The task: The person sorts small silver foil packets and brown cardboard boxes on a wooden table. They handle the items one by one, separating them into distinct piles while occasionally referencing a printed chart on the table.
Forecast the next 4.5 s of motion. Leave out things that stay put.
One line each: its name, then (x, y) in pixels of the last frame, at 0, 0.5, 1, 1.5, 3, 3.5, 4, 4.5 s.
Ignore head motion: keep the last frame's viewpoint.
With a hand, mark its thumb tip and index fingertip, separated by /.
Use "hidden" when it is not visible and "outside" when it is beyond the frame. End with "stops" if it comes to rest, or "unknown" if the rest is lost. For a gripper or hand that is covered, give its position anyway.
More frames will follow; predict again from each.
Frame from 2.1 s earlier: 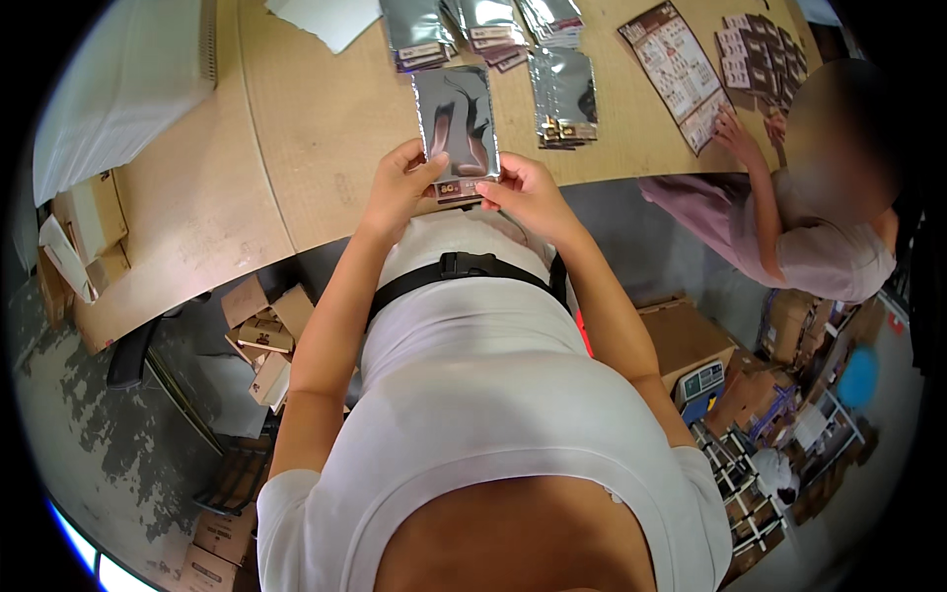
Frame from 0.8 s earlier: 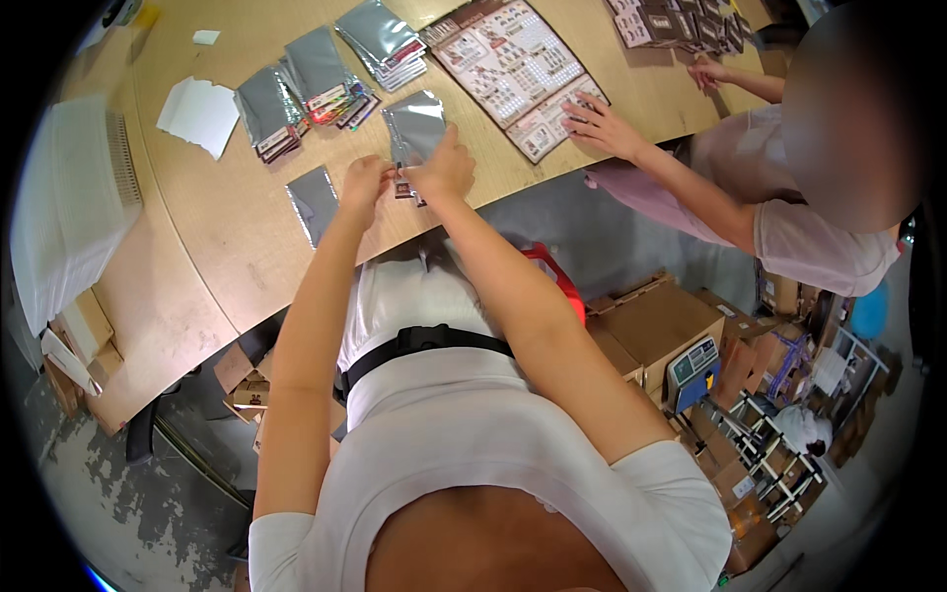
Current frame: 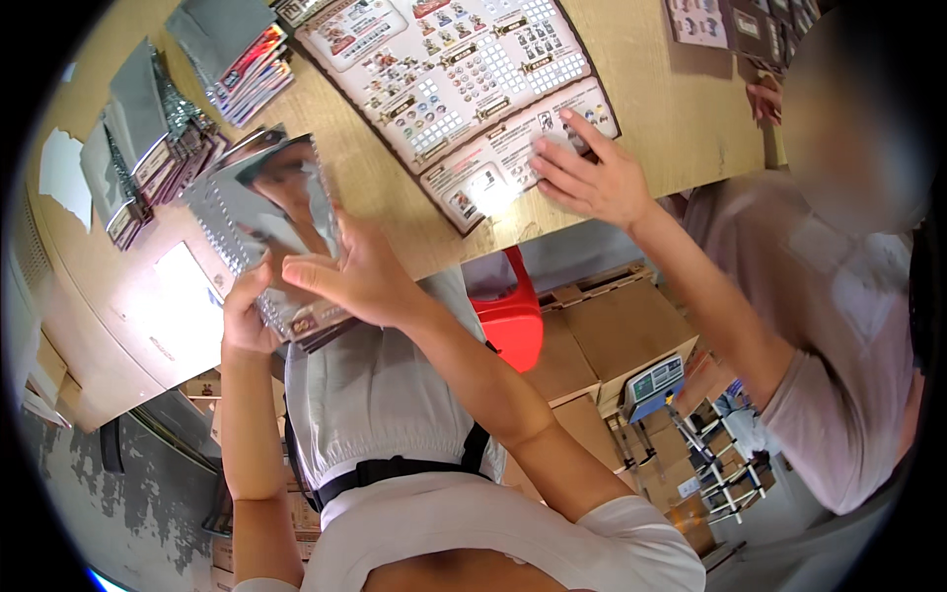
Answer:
stack of silver foil packets: (274, 234) (339, 166) (357, 180) (368, 173) (328, 206) (331, 209) (329, 213) (329, 218)
left hand: (259, 266)/(290, 249) (289, 290)/(317, 276) (307, 290)/(305, 278) (292, 274)/(314, 267) (304, 271)/(308, 277) (290, 281)/(310, 267) unknown
right hand: (296, 268)/(308, 226) (333, 253)/(365, 204) (347, 250)/(364, 197) (362, 229)/(364, 187) (364, 220)/(385, 213) (363, 220)/(379, 213) (365, 219)/(376, 208) (369, 225)/(366, 187)

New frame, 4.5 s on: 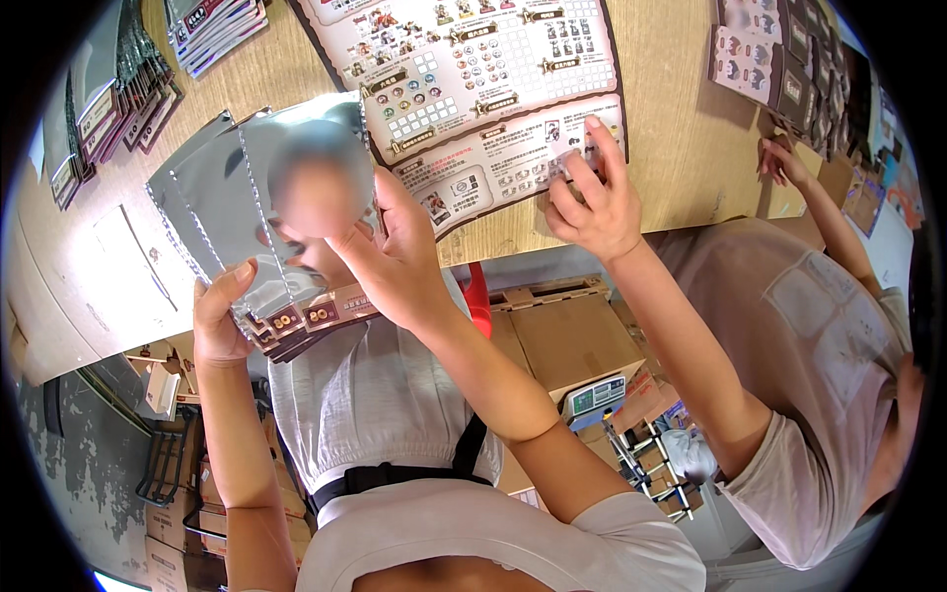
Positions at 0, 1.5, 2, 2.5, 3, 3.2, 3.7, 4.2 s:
stack of silver foil packets: (268, 225) (263, 233) (278, 236) (244, 395) (221, 404) (225, 419) (240, 396) (287, 417)
left hand: (247, 268)/(261, 224) (235, 272)/(253, 250) (245, 284)/(268, 254) (260, 435)/(271, 342) (193, 477)/(248, 403) (230, 480)/(233, 394) (200, 477)/(234, 403) (243, 478)/(263, 379)
right hand: (322, 222)/(328, 171) (307, 228)/(323, 217) (382, 183)/(376, 197) (355, 444)/(373, 339) (586, 344)/(566, 265) (549, 437)/(527, 341) (618, 312)/(586, 257) (397, 422)/(399, 387)

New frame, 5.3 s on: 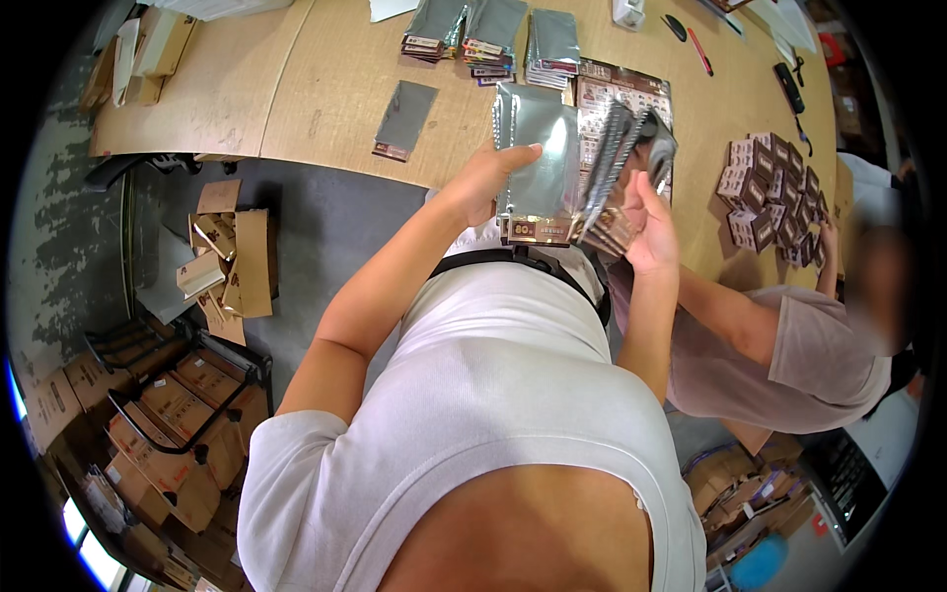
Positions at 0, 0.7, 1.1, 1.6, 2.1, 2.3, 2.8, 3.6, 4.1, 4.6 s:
stack of silver foil packets: (556, 166) (589, 173) (571, 177) (617, 174) (568, 175) (564, 166) (562, 160) (503, 143) (451, 133) (445, 157)
left hand: (540, 151)/(545, 146) (529, 147)/(537, 150) (539, 150)/(535, 149) (522, 144)/(530, 155) (491, 120)/(515, 143) (493, 127)/(501, 160) (420, 133)/(388, 123) (484, 124)/(496, 131) (461, 136)/(481, 116) (458, 136)/(463, 106)
right hand: (645, 178)/(638, 174) (641, 177)/(637, 176) (598, 180)/(600, 170) (653, 175)/(642, 171) (608, 172)/(609, 165) (609, 166)/(608, 163) (596, 167)/(588, 166) (523, 139)/(533, 139) (521, 71)/(519, 57) (508, 87)/(492, 101)

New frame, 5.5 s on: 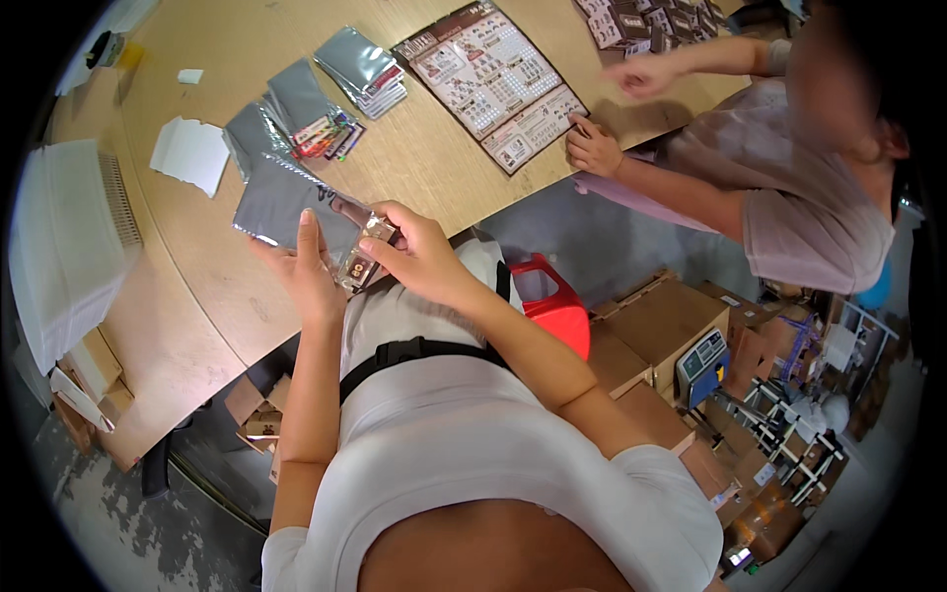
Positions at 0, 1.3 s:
stack of silver foil packets: (308, 222) (373, 194)
left hand: (306, 216)/(273, 205) (372, 189)/(352, 190)
right hand: (365, 246)/(364, 218) (410, 220)/(413, 203)

